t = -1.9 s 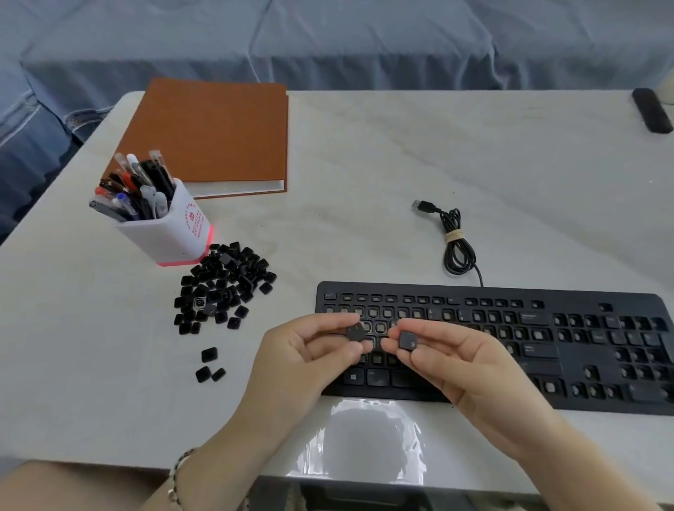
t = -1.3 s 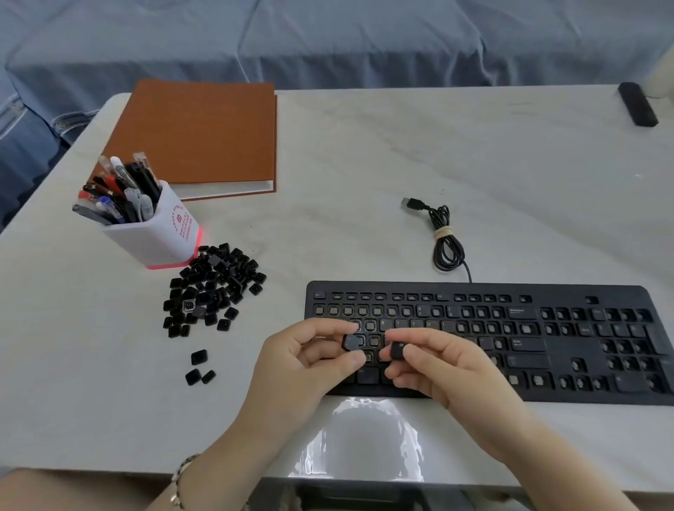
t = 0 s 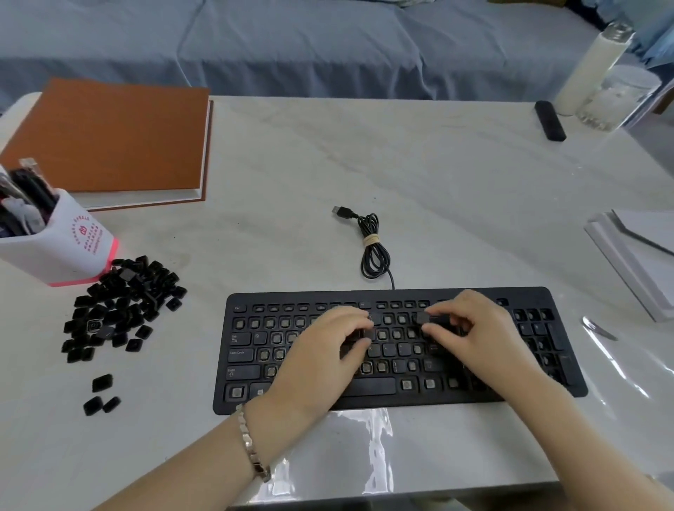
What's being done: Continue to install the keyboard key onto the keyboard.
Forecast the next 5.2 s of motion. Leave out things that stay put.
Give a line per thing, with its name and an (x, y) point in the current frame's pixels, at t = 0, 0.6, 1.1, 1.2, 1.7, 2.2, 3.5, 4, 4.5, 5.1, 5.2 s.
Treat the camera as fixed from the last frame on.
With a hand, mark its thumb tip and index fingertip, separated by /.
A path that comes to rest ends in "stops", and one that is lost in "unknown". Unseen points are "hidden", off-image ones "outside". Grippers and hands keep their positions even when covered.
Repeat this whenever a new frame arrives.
black keycap: (423, 317) (415, 318) (420, 318) (422, 319) (436, 327) (368, 328) (542, 333) (518, 345) stops
left hand: (366, 339)/(375, 324) (371, 346)/(378, 325) (388, 344)/(392, 320) (388, 347)/(390, 323) (370, 337)/(383, 324) (283, 340)/(285, 321) (363, 349)/(353, 317) (363, 347)/(353, 314) stops
right hand: (423, 327)/(421, 312) (405, 318)/(402, 303) (409, 320)/(403, 293) (436, 309)/(424, 292) (423, 333)/(425, 317) (369, 344)/(362, 316) (536, 340)/(532, 324) (516, 352)/(508, 336) (514, 351)/(505, 334) (521, 357)/(519, 348) (511, 356)/(517, 344)

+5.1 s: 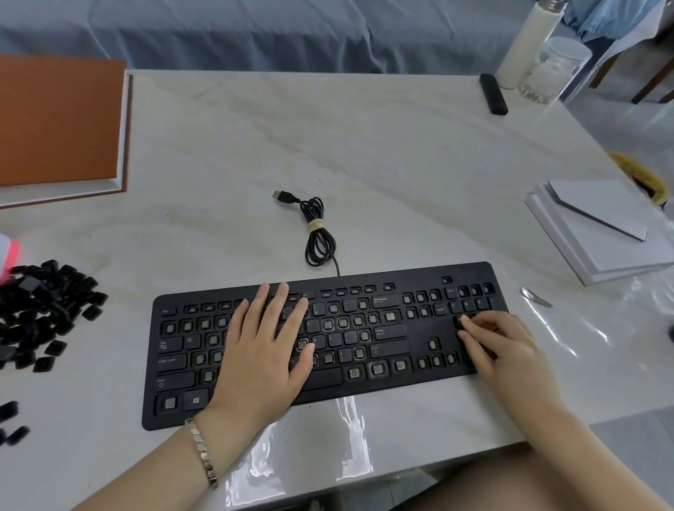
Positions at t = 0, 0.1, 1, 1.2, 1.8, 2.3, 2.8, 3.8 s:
black keycap: (462, 327) (461, 324) (485, 318) (484, 317) (482, 319) (482, 323) hidden hidden
black keycap: (7, 411) (7, 411) (7, 411) (7, 411) (7, 411) (7, 411) (7, 411) outside
left hand: (308, 340)/(300, 303) (308, 338)/(300, 303) (306, 340)/(299, 304) (306, 340)/(299, 305) (307, 339)/(300, 304) (308, 340)/(300, 304) (173, 360)/(182, 328) outside
right hand: (465, 333)/(463, 324) (456, 333)/(462, 320) (482, 323)/(481, 318) (481, 320)/(481, 314) (487, 325)/(484, 320) (489, 334)/(483, 324) (260, 327)/(250, 317) (106, 385)/(89, 373)

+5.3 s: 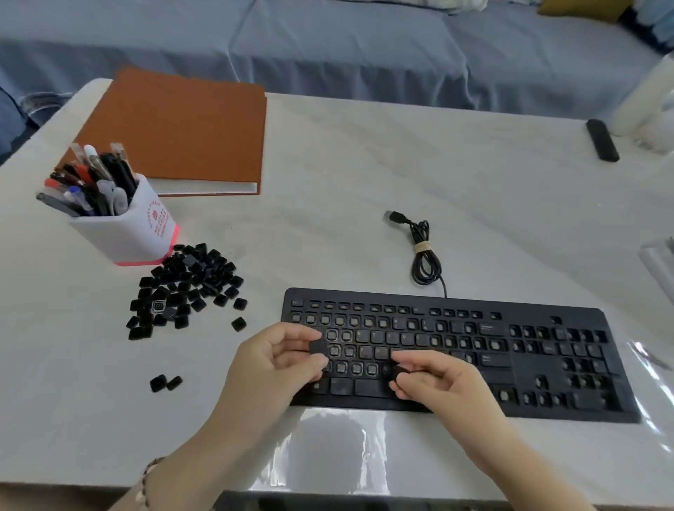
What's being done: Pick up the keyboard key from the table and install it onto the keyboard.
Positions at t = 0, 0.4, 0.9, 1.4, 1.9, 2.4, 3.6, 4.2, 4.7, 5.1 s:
black keycap: (317, 347) (349, 355) (352, 359) (355, 356) (371, 357) (443, 358) (615, 401) (604, 400) (605, 402) (609, 402)
black keycap: (398, 371) (500, 353) (472, 357) (469, 357) (471, 357) hidden hidden hidden hidden hidden
left hand: (323, 360)/(323, 338) (351, 366)/(356, 348) (353, 369)/(360, 354) (360, 368)/(360, 351) (376, 370)/(375, 353) (435, 354)/(443, 356) (477, 349)/(437, 317) stops
right hand: (395, 381)/(388, 360) (489, 366)/(494, 345) (465, 362)/(463, 350) (471, 365)/(468, 352) (475, 367)/(468, 352) (440, 355)/(444, 347) (592, 411)/(612, 390) (595, 409)/(593, 387) (612, 415)/(603, 400) (611, 414)/(602, 402)

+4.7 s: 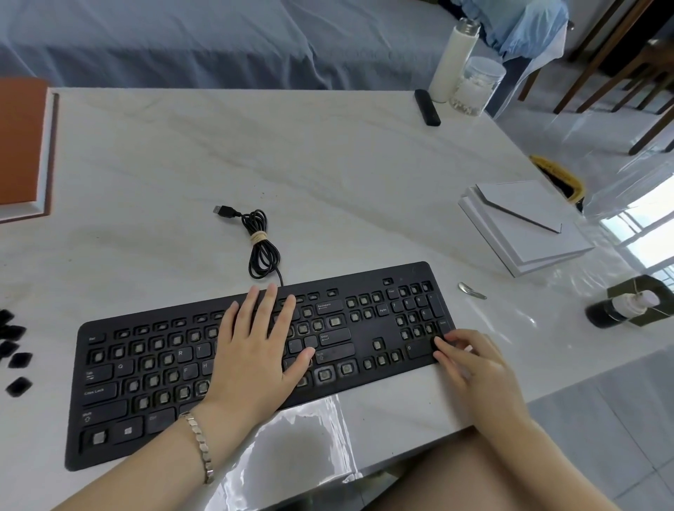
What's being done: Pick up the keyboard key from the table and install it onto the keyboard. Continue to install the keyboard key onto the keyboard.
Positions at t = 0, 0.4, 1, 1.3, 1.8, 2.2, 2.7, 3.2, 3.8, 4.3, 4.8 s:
black keycap: (18, 387) (18, 387) (18, 387) (18, 387) (18, 387) (18, 387) (18, 387) (18, 387) (17, 394) outside (27, 385)
left hand: (309, 332)/(282, 308) (308, 331)/(282, 307) (308, 332)/(281, 308) (308, 332)/(282, 306) (308, 333)/(283, 307) (308, 332)/(281, 308) (290, 346)/(283, 307) outside outside outside outside
right hand: (442, 354)/(436, 343) (440, 354)/(434, 345) (435, 352)/(433, 337) (438, 356)/(435, 344) (438, 348)/(434, 343) (440, 353)/(433, 341) (400, 330)/(396, 312) (96, 353)/(89, 345) (11, 391)/(24, 380) outside (54, 372)/(28, 366)

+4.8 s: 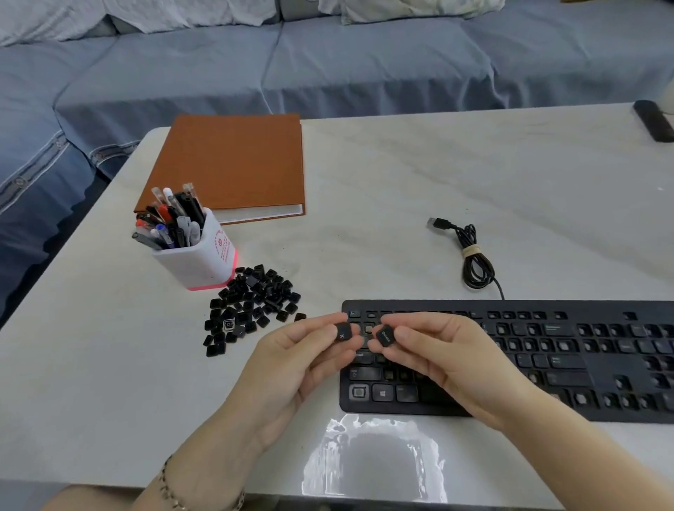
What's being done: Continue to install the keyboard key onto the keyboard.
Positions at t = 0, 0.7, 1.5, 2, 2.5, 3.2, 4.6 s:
black keycap: (342, 331) (376, 353) (410, 380) (415, 392) (404, 372) (405, 373) (399, 374)
black keycap: (385, 336) (457, 356) hidden hidden hidden hidden hidden
left hand: (335, 329)/(350, 319) (377, 361)/(389, 341) (409, 384)/(418, 374) (410, 389)/(409, 378) (370, 368)/(358, 328) (404, 371)/(353, 325) (393, 374)/(363, 328)
right hand: (392, 332)/(376, 323) (449, 369)/(442, 341) (483, 390)/(475, 378) (420, 406)/(410, 382) (400, 373)/(396, 351) (405, 371)/(398, 358) (408, 367)/(416, 371)

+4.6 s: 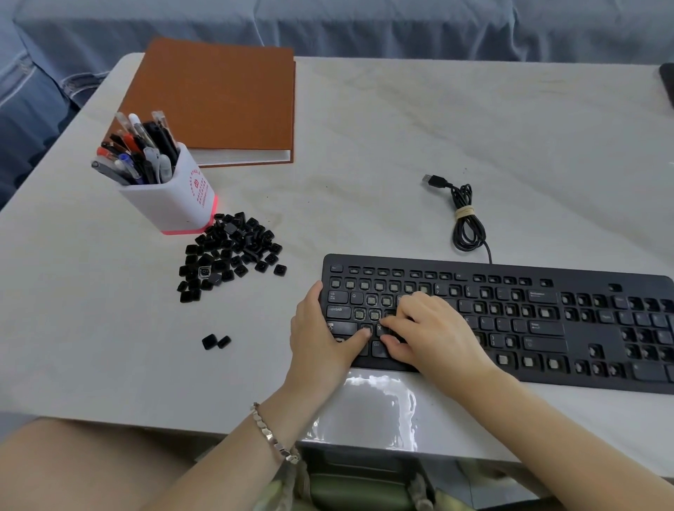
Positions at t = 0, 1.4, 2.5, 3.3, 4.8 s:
black keycap: hidden hidden (583, 318) (602, 327) (574, 314)
left hand: (370, 331)/(343, 283) (379, 319)/(322, 264) (468, 311)/(455, 288) (472, 308)/(460, 280) (472, 310)/(461, 280)
right hand: (386, 325)/(394, 330) (447, 311)/(447, 303) (599, 328)/(563, 311) (582, 345)/(595, 320) (563, 323)/(561, 305)

